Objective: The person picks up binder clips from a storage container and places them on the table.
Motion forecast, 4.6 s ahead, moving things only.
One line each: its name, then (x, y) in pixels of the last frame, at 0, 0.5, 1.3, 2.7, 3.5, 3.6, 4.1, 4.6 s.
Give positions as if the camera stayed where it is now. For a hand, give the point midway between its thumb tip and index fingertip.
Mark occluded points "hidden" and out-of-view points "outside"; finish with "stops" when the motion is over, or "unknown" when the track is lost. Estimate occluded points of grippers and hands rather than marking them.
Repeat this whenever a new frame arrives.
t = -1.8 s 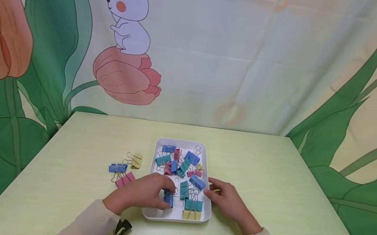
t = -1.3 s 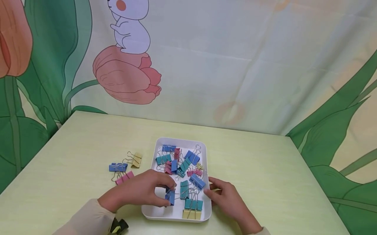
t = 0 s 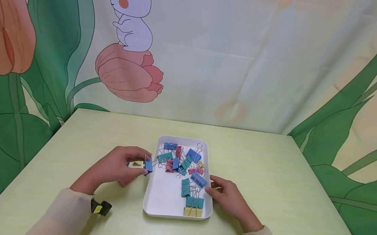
blue binder clip: (148, 166) (129, 149) (118, 151) (120, 160) (122, 163) stops
left hand: (151, 160) (134, 145) (124, 146) (129, 156) (132, 146) (135, 146) (154, 154) (169, 166)

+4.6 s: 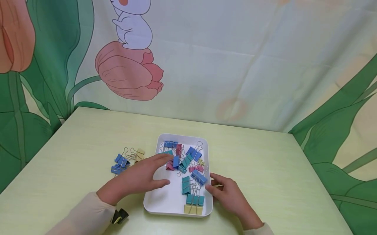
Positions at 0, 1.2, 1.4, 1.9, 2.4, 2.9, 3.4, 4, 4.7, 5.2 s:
teal binder clip: (186, 185) (186, 185) (186, 185) (185, 186) (183, 187) (179, 183) (167, 175) (148, 161) (138, 161) (140, 167)
left hand: (169, 164) (188, 177) (188, 178) (187, 179) (182, 181) (180, 177) (168, 170) (150, 157) (143, 157) (144, 163)

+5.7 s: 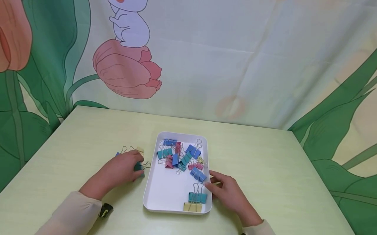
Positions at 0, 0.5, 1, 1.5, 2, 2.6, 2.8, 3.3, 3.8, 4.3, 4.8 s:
left hand: (144, 162) (149, 160) (152, 160) (160, 164) (170, 169) (181, 182) (184, 187) (187, 194) (188, 195) (183, 189) (184, 194)

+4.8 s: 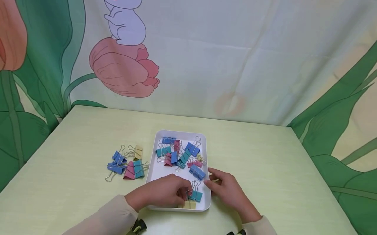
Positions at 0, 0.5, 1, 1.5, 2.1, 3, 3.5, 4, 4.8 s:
yellow binder clip: (187, 204) (183, 202) (180, 194) (178, 188) (169, 182) (146, 160) (134, 156) (133, 158) (134, 160)
left hand: (183, 192) (180, 188) (177, 180) (175, 175) (166, 170) (144, 153) (134, 150) (133, 151) (135, 155)

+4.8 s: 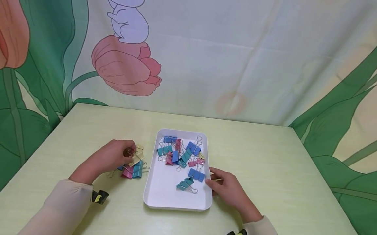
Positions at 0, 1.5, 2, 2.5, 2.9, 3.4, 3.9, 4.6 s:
teal binder clip: (185, 183) (185, 183) (188, 182) (188, 184) (187, 185) (182, 181) (171, 172) (146, 159)
left hand: (137, 153) (186, 169) (187, 174) (188, 177) (186, 178) (182, 174) (173, 164) (152, 153)

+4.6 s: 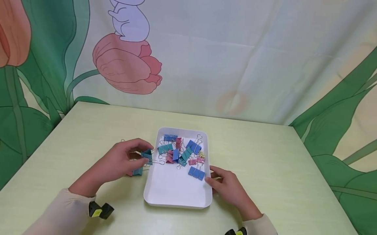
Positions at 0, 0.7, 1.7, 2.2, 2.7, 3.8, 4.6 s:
teal binder clip: (147, 157) (121, 141) (116, 152) (121, 153) stops
left hand: (152, 151) (128, 136) (121, 146) (124, 147) (125, 145) (148, 146) (174, 153)

